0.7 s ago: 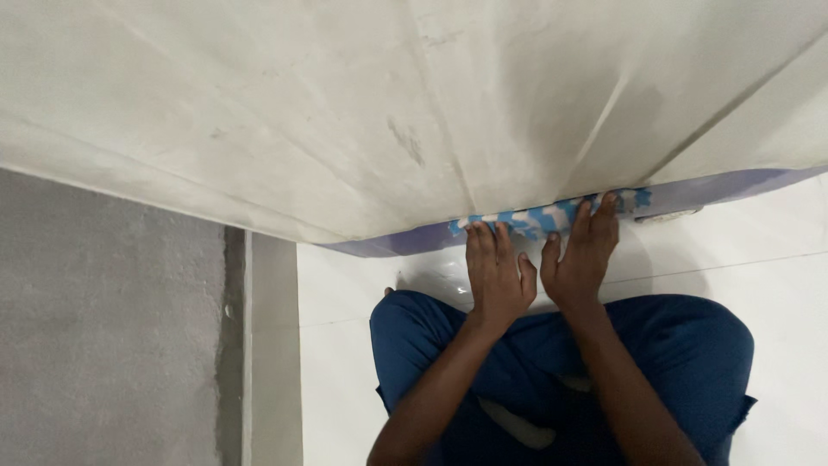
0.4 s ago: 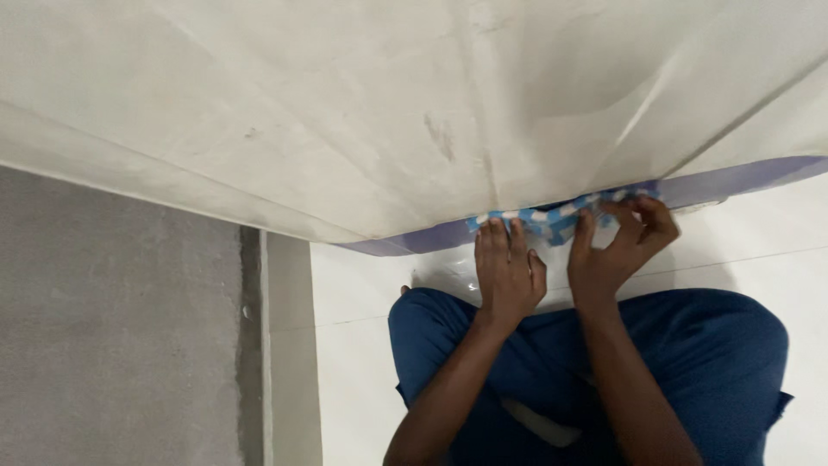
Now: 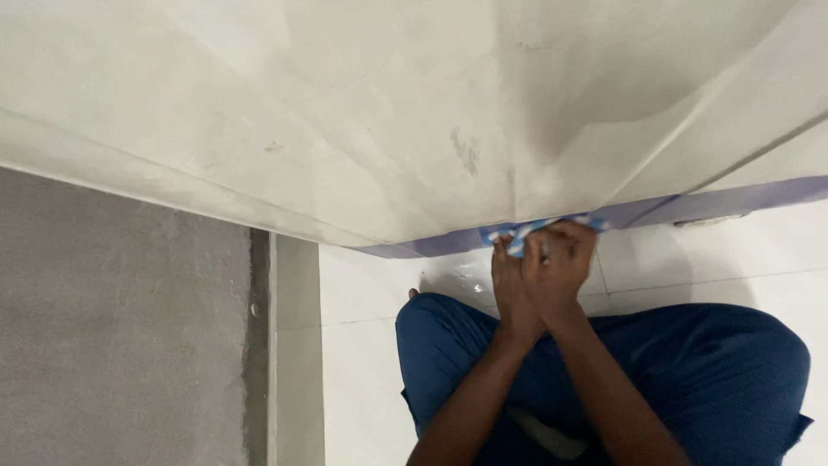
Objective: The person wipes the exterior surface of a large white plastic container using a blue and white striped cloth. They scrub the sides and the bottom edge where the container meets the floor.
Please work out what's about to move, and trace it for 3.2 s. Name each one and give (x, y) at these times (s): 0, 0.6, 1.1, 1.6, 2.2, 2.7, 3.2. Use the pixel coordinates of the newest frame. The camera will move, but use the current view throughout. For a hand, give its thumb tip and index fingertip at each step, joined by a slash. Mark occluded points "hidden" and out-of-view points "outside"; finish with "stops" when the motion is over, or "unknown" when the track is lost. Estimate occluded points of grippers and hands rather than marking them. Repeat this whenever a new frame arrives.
blue and white striped cloth: (538, 232) (558, 229) (564, 235) (574, 236) (558, 238) (572, 227) (573, 234)
left hand: (563, 278)/(540, 246) (544, 262)/(529, 230) (565, 277)/(551, 236) (570, 278)/(563, 239) (560, 281)/(542, 240) (561, 257)/(541, 227) (567, 268)/(554, 231)
right hand: (539, 232)/(542, 234) (574, 226)/(582, 222) (592, 228)/(601, 221) (584, 242)/(586, 227) (565, 233)/(566, 231) (589, 222)/(594, 221) (595, 233)/(597, 224)

